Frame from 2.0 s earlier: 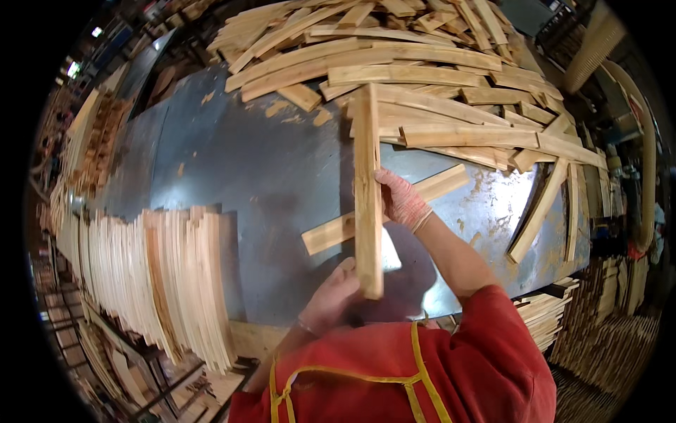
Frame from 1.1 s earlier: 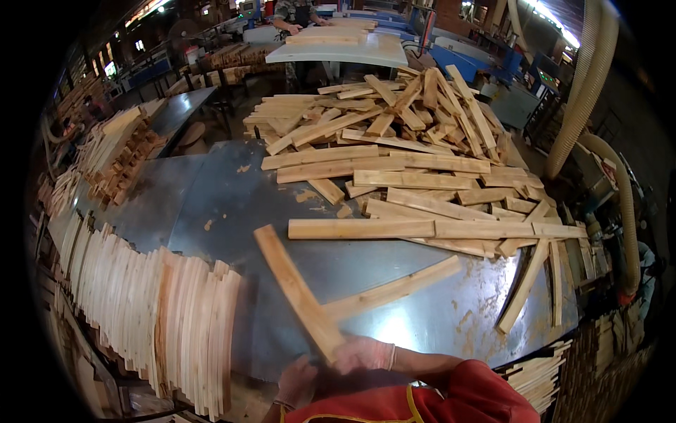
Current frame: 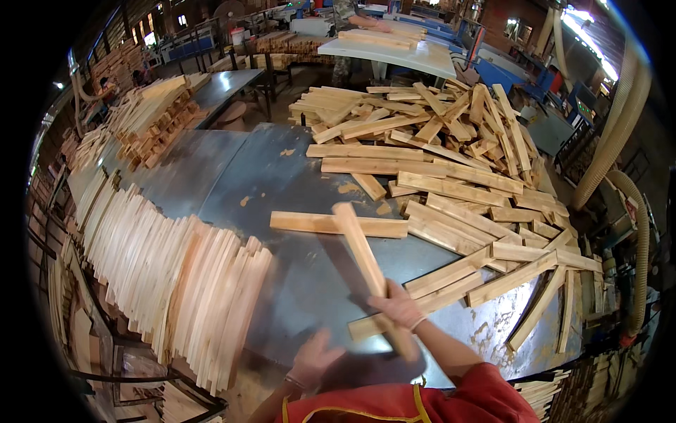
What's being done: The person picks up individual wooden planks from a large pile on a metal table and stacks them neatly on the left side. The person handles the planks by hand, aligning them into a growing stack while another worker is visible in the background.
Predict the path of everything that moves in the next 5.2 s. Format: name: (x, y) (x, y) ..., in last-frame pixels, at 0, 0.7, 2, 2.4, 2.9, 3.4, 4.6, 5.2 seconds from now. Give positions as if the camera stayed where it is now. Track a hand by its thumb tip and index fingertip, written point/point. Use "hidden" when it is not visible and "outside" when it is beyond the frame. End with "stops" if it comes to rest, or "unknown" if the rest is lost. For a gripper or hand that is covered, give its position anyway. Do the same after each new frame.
wooden plank: (420, 306) (412, 309) (274, 317) (262, 318) (263, 317) hidden hidden hidden
wooden plank: (374, 279) (458, 301) hidden hidden hidden hidden hidden hidden
wooden plank: (338, 224) (338, 224) (338, 224) (338, 224) (338, 224) (326, 230) (279, 326) hidden
wooden plank: hidden hidden hidden (447, 291) (390, 332) (358, 326) hidden hidden
wooden plank: hidden hidden hidden (461, 262) (426, 294) (418, 297) (417, 296) (408, 297)
wooden plank: hidden hidden hidden hidden (509, 270) (509, 270) (509, 270) (477, 263)
left hand: (338, 348)/(331, 330) (292, 338)/(273, 311) (274, 384)/(253, 360) (270, 367)/(253, 342) (371, 359)/(373, 326) (328, 382)/(318, 351) (337, 361)/(331, 332) (368, 349)/(359, 336)
right hand: (369, 304)/(375, 288) (384, 319)/(382, 308) (277, 319)/(279, 309) (408, 291)/(406, 260) (379, 318)/(370, 294) (381, 250)/(377, 228) (418, 283)/(423, 272) (463, 285)/(466, 275)

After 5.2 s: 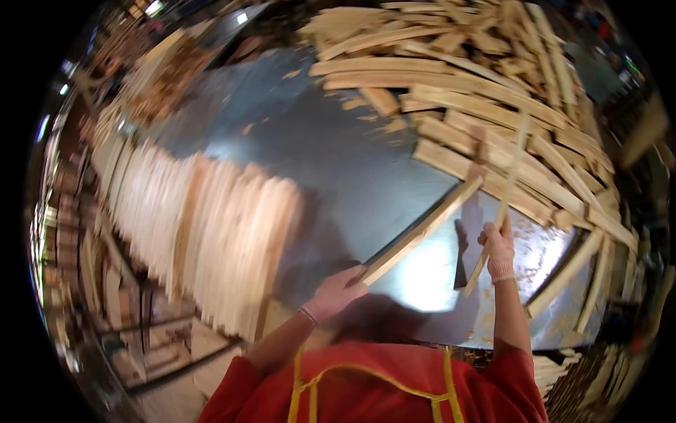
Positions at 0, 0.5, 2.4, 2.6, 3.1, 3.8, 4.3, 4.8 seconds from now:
wooden plank: (420, 231) (282, 257) hidden hidden hidden hidden hidden hidden
wooden plank: (503, 203) (261, 267) hidden hidden hidden hidden hidden hidden
bundle of wooden planks: hidden (259, 257) (285, 249) (283, 256) (261, 256) (289, 242) (281, 235) (234, 238)
left hand: (366, 287)/(362, 270) (252, 316)/(256, 303) (250, 275)/(249, 257) (240, 283)/(239, 266) (198, 296)/(209, 294) (261, 263)/(244, 258) (261, 258)/(246, 247) (199, 245)/(192, 240)
right hand: (487, 227)/(494, 215) (288, 282)/(296, 280) (328, 289)/(332, 261) (323, 288)/(329, 265) (293, 272)/(307, 256) (319, 241)/(337, 230) (326, 237)/(335, 223) (303, 255)/(321, 240)

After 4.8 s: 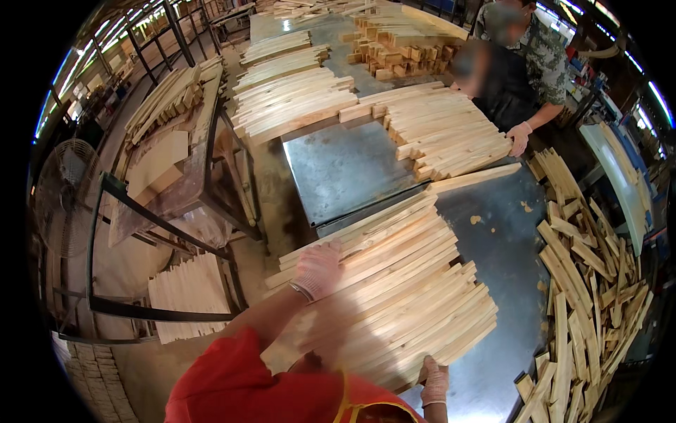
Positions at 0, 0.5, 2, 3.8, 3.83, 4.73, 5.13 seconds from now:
bundle of wooden planks: (389, 301) (397, 297) (372, 194) stops
wooden plank: hidden hidden (539, 259) (505, 311) (505, 311) (541, 345) (414, 288)
wooden plank: hidden hidden (465, 307) (426, 261) (435, 265) (441, 284) (400, 280)
wooden plank: hidden hidden hidden outside outside (460, 300) (420, 294)
left hand: (343, 268)/(335, 249) (343, 257)/(334, 244) (322, 196)/(321, 166) (409, 284)/(419, 257) (417, 288)/(429, 261) (402, 302)/(417, 281) (372, 297)/(385, 272)
right hand: (426, 360)/(437, 353) (423, 353)/(434, 345) (506, 292)/(523, 291) (506, 354)/(517, 356) (505, 368)/(518, 369) (518, 368)/(536, 369) (428, 295)/(438, 298)

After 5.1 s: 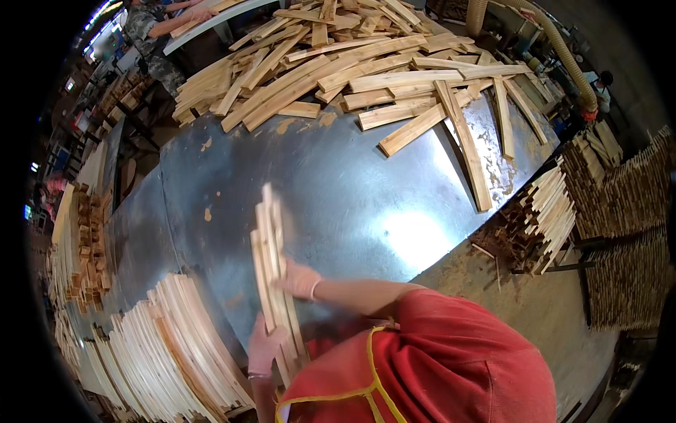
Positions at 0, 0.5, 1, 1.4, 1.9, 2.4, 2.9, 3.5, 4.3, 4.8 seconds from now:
wooden plank: (280, 275) (221, 315) hidden hidden hidden hidden hidden hidden hidden hidden
wooden plank: (265, 301) (206, 318) hidden hidden hidden hidden hidden hidden hidden hidden
wooden plank: (272, 288) (215, 316) hidden hidden hidden hidden hidden hidden hidden hidden
wooden plank: (465, 143) (465, 143) (446, 129) (376, 29) (336, 10) (336, 10) (336, 10) hidden hidden hidden
wooden plank: hidden hidden (420, 72) (420, 72) (335, 135) (283, 192) (227, 326) stops
wooden plank: hidden hidden hidden hidden hidden (427, 113) (405, 148) (384, 190) (315, 222) (254, 308)
wooden plank: hidden hidden (428, 131) (428, 131) (428, 131) (428, 131) (428, 131) (428, 131) (330, 213) (258, 303)
left hand: (282, 330)/(261, 314) (240, 352)/(219, 349) (301, 279)/(283, 266) (307, 283)/(289, 270) (313, 280)/(295, 270) (314, 259)/(294, 253) (259, 359)/(229, 353) (390, 235)/(373, 203) (323, 278)/(295, 259) (266, 345)/(246, 339)
right hand: (274, 277)/(283, 257) (394, 173)/(405, 163) (454, 181)/(446, 176) (388, 44)/(382, 54) (372, 129)/(367, 117) (306, 250)/(300, 237) (416, 154)/(405, 133) (417, 122)/(426, 110) (329, 253)/(323, 251) (421, 147)/(419, 144)

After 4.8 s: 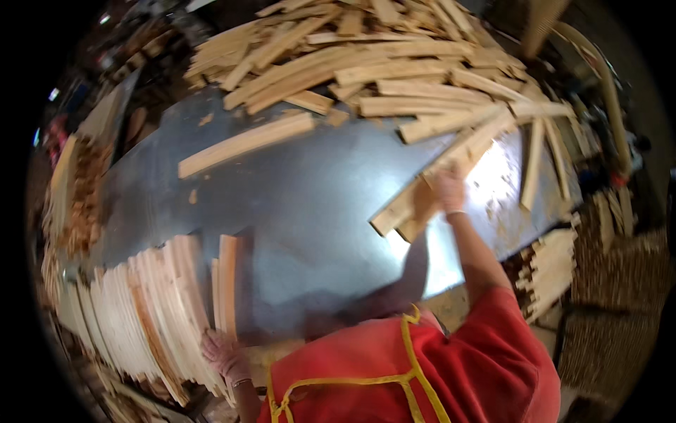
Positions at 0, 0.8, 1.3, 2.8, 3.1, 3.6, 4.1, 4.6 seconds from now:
wooden plank: (444, 190) (362, 220) (223, 286) (207, 317) hidden hidden hidden hidden
wooden plank: (417, 190) (417, 190) (358, 227) (293, 266) (277, 271) (207, 305) hidden hidden
wooden plank: hidden hidden (369, 184) (300, 261) (276, 280) (217, 305) hidden hidden
wooden plank: hidden hidden hidden (346, 248) (287, 272) (222, 310) hidden hidden
wooden plank: hidden hidden hidden (496, 168) (496, 168) (507, 154) (445, 190) (347, 212)
wooden plank: hidden hidden hidden (458, 88) (458, 88) (458, 88) (458, 88) (439, 115)
left hand: (227, 338)/(210, 329) (364, 261)/(340, 230) (240, 299)/(217, 281) (294, 331)/(281, 304) (286, 303)/(257, 285) (246, 321)/(217, 305) (389, 265)/(376, 231) (361, 273)/(346, 262)
right hand: (432, 175)/(432, 170) (367, 219)/(371, 207) (303, 251)/(300, 236) (338, 281)/(337, 274) (302, 341)/(295, 333) (471, 170)/(488, 169) (436, 192)/(443, 170) (447, 142)/(442, 144)

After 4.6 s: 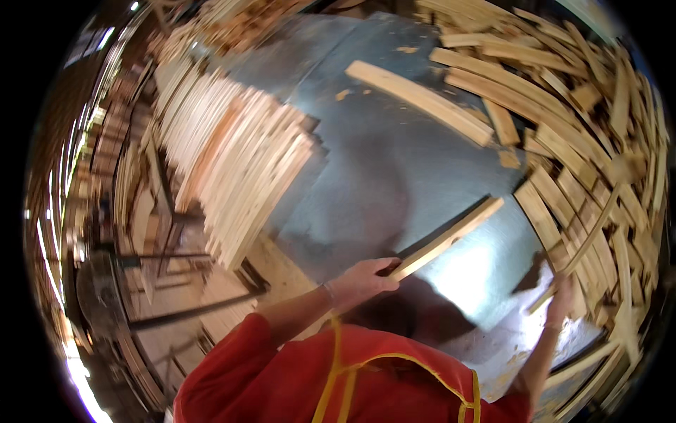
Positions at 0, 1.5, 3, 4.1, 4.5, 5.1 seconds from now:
wooden plank: (420, 100) (420, 100) (302, 201) hidden hidden hidden
wooden plank: (444, 240) (290, 200) hidden hidden hidden hidden
wooden plank: hidden hidden hidden (443, 289) (395, 244) (286, 204)
wooden plank: hidden hidden hidden (564, 282) (489, 269) (444, 245)
left hand: (399, 285)/(401, 264) (265, 197)/(261, 191) (223, 188)/(213, 169) (399, 288)/(419, 259) (351, 286)/(359, 278) (330, 248)/(325, 215)
right hand: (562, 273)/(558, 269) (311, 120)/(307, 112) (291, 230)/(305, 216) (556, 278)/(573, 265) (479, 264)/(517, 249) (419, 281)/(448, 263)

